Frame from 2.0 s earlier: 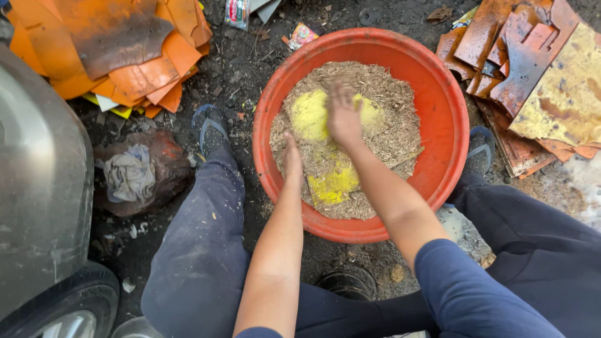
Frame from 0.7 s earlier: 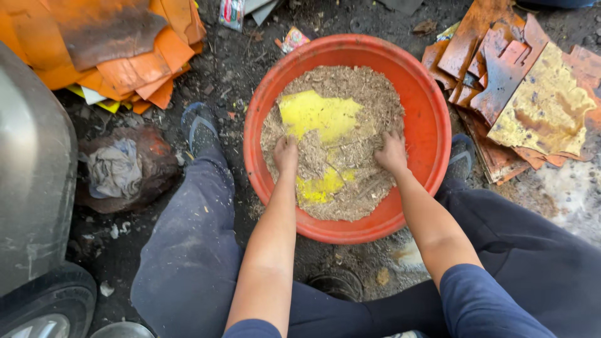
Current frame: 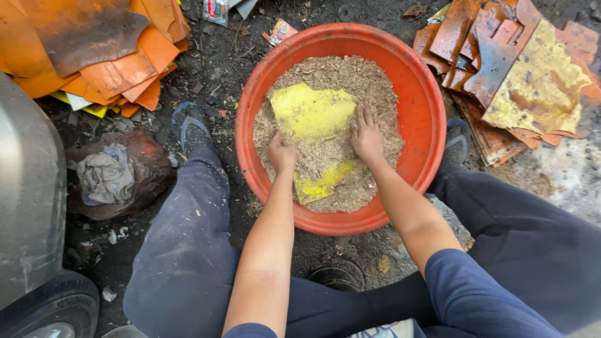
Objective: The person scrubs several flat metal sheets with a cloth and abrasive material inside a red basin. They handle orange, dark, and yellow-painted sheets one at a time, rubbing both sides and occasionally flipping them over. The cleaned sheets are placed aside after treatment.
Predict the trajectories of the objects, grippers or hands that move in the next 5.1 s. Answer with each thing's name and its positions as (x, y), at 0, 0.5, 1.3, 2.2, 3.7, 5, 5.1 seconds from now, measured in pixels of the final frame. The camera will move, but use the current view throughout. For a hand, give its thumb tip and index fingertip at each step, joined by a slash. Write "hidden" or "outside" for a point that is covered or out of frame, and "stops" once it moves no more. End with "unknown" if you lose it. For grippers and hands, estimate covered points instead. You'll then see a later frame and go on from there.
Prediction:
yellow painted metal sheet: (315, 139) (310, 142) (308, 138) (305, 96) (296, 116) (302, 119) (302, 124)
left hand: (284, 144)/(277, 135) (283, 146)/(277, 135) (281, 147)/(274, 139) (279, 121)/(268, 120) (294, 177)/(281, 169) (289, 145)/(272, 138) (292, 139)/(272, 137)
right hand: (352, 125)/(358, 105) (344, 132)/(353, 111) (287, 188)/(289, 163) (361, 122)/(368, 119) (339, 151)/(340, 143) (337, 174)/(340, 170) (341, 158)/(344, 152)

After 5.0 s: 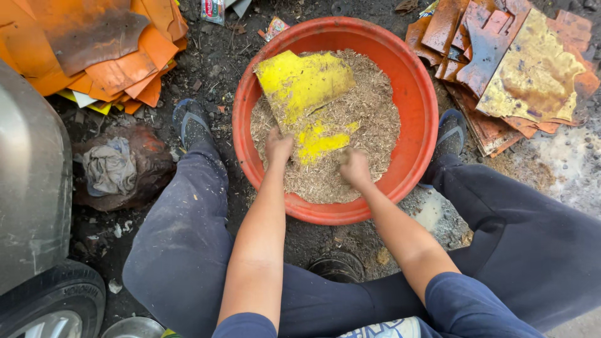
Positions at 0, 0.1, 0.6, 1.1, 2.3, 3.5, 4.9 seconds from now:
yellow painted metal sheet: (304, 105) (304, 110) (302, 107) (300, 101) (355, 117) (327, 126) (321, 123)
left hand: (292, 131)/(276, 125) (295, 125)/(275, 124) (290, 115)/(287, 119) (280, 94)/(276, 95) (274, 122)/(272, 129) (292, 141)/(293, 138) (274, 122)/(272, 121)
right hand: (339, 157)/(343, 155) (342, 141)/(346, 135) (349, 114)/(360, 102) (350, 133)/(357, 122) (385, 113)/(389, 97) (339, 130)/(344, 114) (349, 141)/(365, 124)

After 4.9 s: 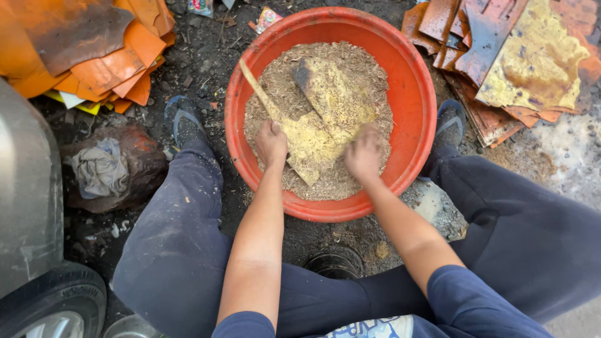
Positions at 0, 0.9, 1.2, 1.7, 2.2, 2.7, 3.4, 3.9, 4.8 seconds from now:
yellow painted metal sheet: (321, 124) (313, 126) (312, 128) (315, 132) (319, 137) (314, 138) (323, 140) stops
left hand: (275, 123)/(272, 123) (283, 138)/(259, 111) (283, 141)/(261, 115) (283, 140)/(262, 115) (291, 144)/(271, 116) (291, 147)/(270, 122) (299, 153)/(276, 128) stops
right hand: (350, 142)/(366, 124) (339, 130)/(344, 105) (315, 140)/(333, 121) (357, 149)/(369, 138) (337, 117)/(343, 104) (343, 122)/(363, 109) (370, 139)/(373, 125) (312, 114)/(314, 97) (315, 122)/(326, 100)

